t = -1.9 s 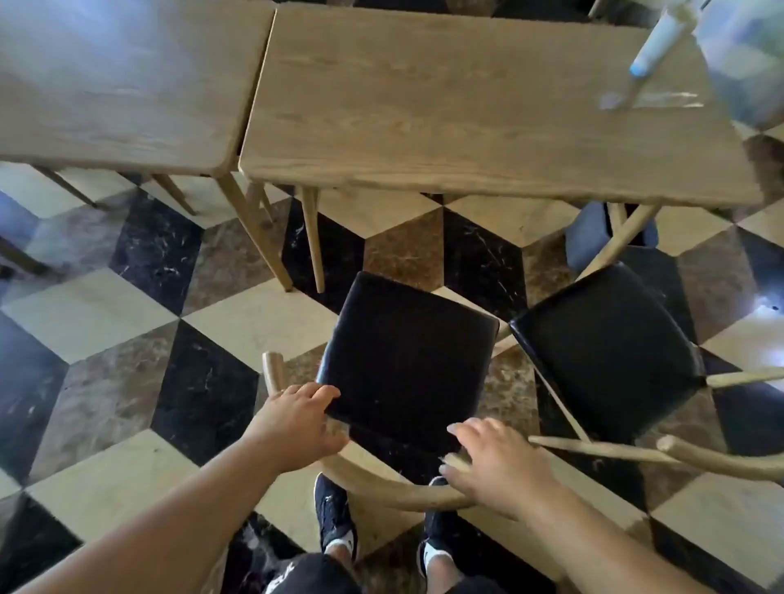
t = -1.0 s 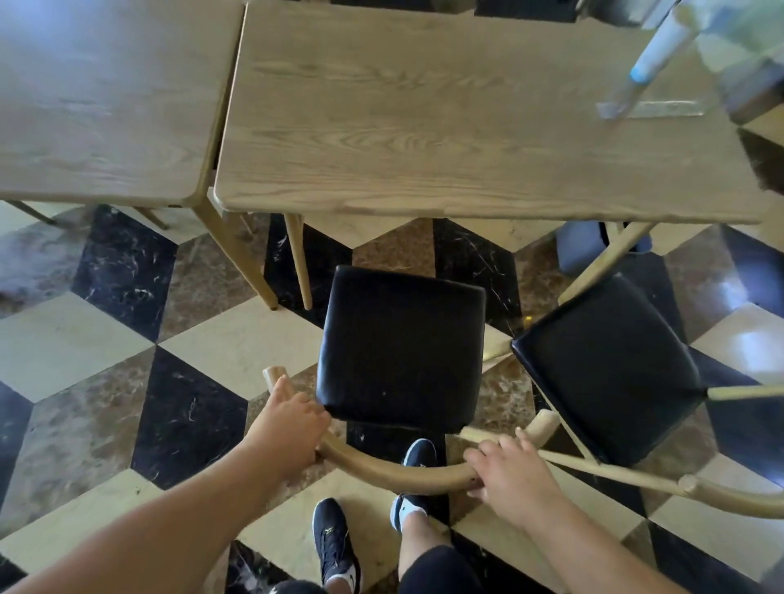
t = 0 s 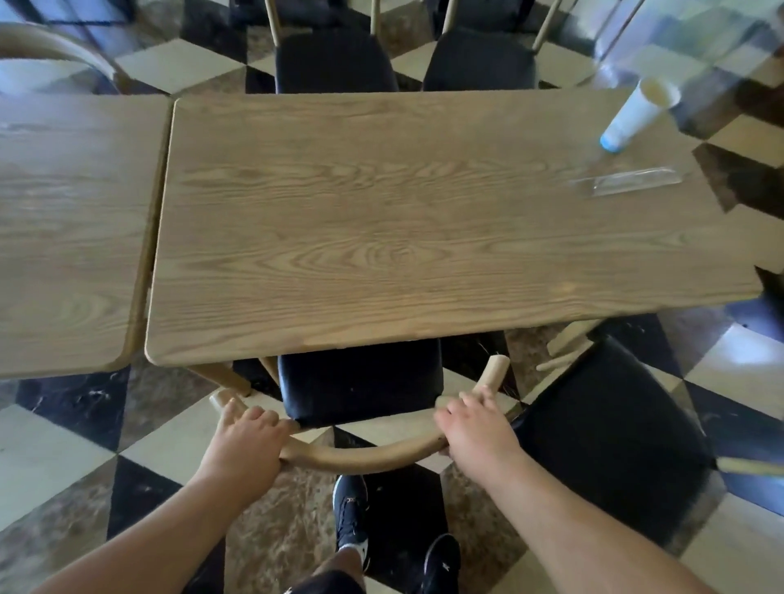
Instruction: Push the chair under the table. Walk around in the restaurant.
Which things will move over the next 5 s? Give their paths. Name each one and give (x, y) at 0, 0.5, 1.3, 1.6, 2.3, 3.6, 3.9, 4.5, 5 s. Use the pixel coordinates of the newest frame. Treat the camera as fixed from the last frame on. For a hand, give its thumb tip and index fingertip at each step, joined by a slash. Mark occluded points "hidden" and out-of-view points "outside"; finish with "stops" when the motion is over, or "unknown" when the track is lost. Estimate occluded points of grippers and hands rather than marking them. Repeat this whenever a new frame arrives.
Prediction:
wooden chair with black seat: (361, 386) (348, 366) (373, 361) stops
wooden chair with black seat: (619, 441) (619, 441) (617, 447) (612, 442) (560, 363) hidden hidden hidden hidden
left hand: (295, 457)/(292, 419) (477, 465)/(469, 420) outside outside (611, 469)/(612, 451) outside outside outside outside
right hand: (445, 439)/(442, 416) (576, 467)/(584, 423) outside outside (719, 458)/(717, 450) outside outside outside outside

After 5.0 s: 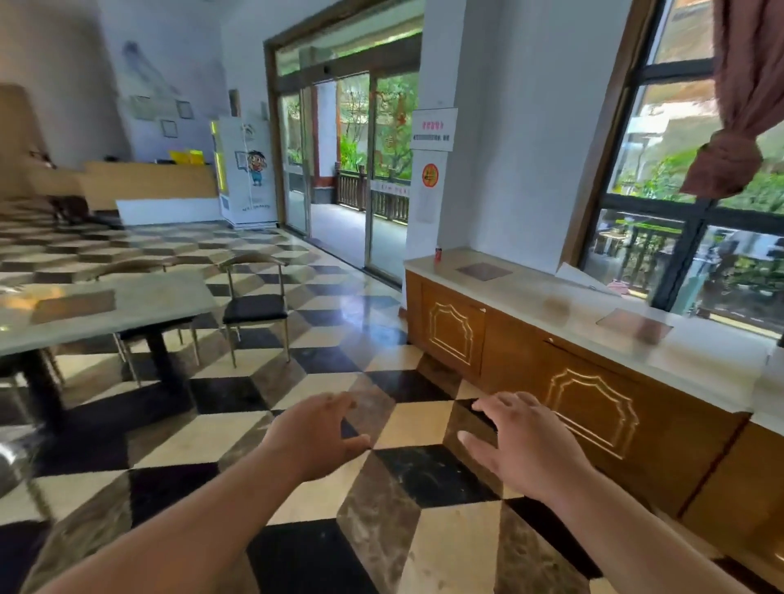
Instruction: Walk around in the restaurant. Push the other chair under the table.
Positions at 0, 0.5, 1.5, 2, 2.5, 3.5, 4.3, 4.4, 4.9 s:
left hand: (378, 437)/(360, 401) (297, 348)/(274, 330) (201, 249)/(182, 244) (119, 243)/(91, 240) (1, 243)/outside outside outside outside outside
right hand: (456, 432)/(469, 399) (338, 331)/(339, 329) (238, 238)/(237, 229) (152, 233)/(145, 230) (44, 219)/(37, 213) outside outside outside outside

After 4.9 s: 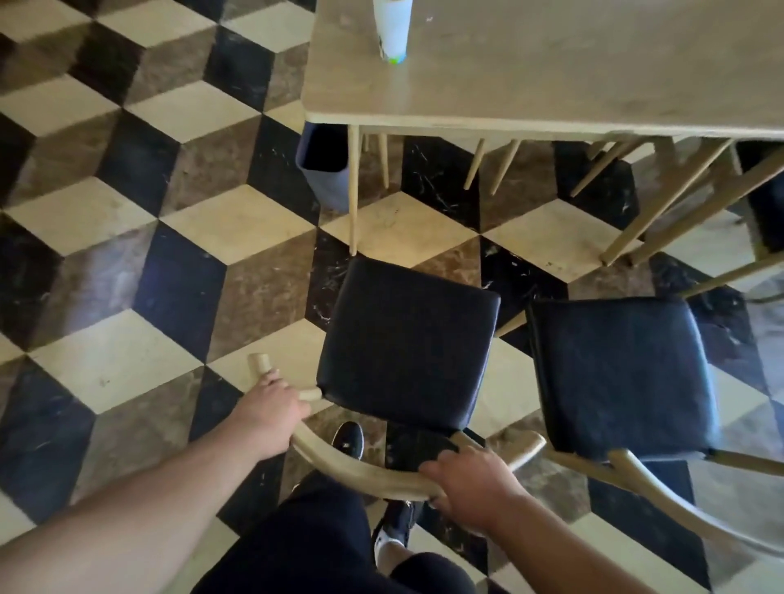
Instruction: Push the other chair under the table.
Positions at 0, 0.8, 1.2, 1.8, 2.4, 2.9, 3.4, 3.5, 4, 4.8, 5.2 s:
wooden chair with black seat: (408, 347) (424, 225) (425, 202) (432, 187) (448, 192) stops
wooden chair with black seat: (622, 377) (622, 377) (622, 377) (622, 377) (622, 377) (613, 375) (624, 337) (623, 320) (621, 242) (644, 191) (645, 181)
left hand: (286, 427)/(299, 414) (361, 263)/(360, 243) (369, 207)/(365, 188) (460, 217)/(462, 186) (736, 400)/(731, 367) (741, 556)/(743, 517) (726, 456)/(723, 433) (714, 423)/(712, 400) (668, 281)/(667, 271) (658, 200)/(667, 195) (624, 171)/(631, 166)
right hand: (430, 493)/(426, 470) (483, 274)/(485, 261) (488, 219)/(485, 208) (528, 217)/(544, 191) outside outside outside outside (753, 304)/(755, 283) (746, 223)/(741, 209) (734, 208)/(714, 203)

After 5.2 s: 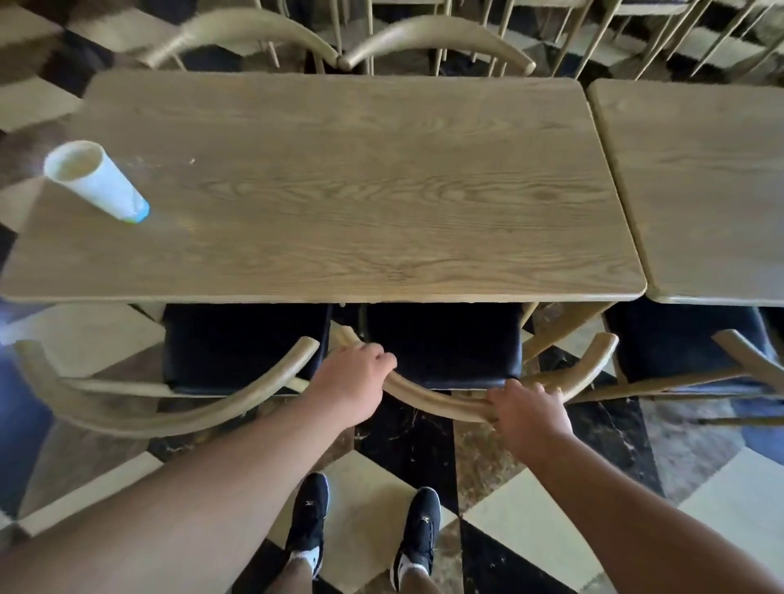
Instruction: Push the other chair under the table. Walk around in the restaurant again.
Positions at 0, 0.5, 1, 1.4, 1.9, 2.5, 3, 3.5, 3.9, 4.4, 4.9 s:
wooden chair with black seat: (239, 352) (230, 350) (210, 349) (145, 360) stops
wooden chair with black seat: (443, 347) (432, 344) (417, 347) (437, 366) stops
left hand: (374, 374)/(389, 362) (261, 395)/(268, 354) (267, 399)/(269, 352) (179, 344)/(156, 300) unknown
right hand: (509, 413)/(497, 396) (393, 394)/(384, 356) (384, 406)/(373, 372) (279, 316)/(303, 264) outside unknown

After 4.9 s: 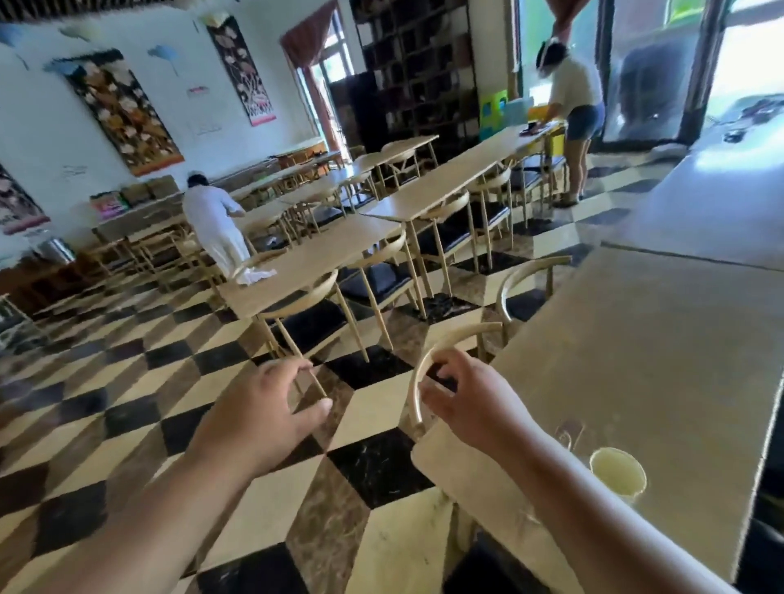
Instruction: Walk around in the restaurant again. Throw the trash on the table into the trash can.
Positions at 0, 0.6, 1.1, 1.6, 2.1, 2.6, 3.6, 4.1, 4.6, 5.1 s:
white paper cup: (616, 478) (616, 478) (616, 478) (616, 478) (616, 478) (616, 478) (616, 478) (576, 461) (462, 493) (472, 559)
clear plastic wrapper: (566, 438) (566, 438) (566, 438) (549, 432) (520, 478) (473, 549) hidden hidden hidden hidden
left hand: (331, 394)/(311, 357) (438, 351)/(438, 323) (475, 448)/(480, 421) (498, 462)/(499, 435) stops
right hand: (419, 381)/(428, 356) (505, 372)/(534, 356) (492, 453)/(515, 449) (547, 457)/(558, 438) (504, 482)/(511, 479) (471, 555)/(470, 553) (585, 499)/(610, 514) (554, 467)/(589, 470) (449, 514)/(475, 491) outside/(496, 570)

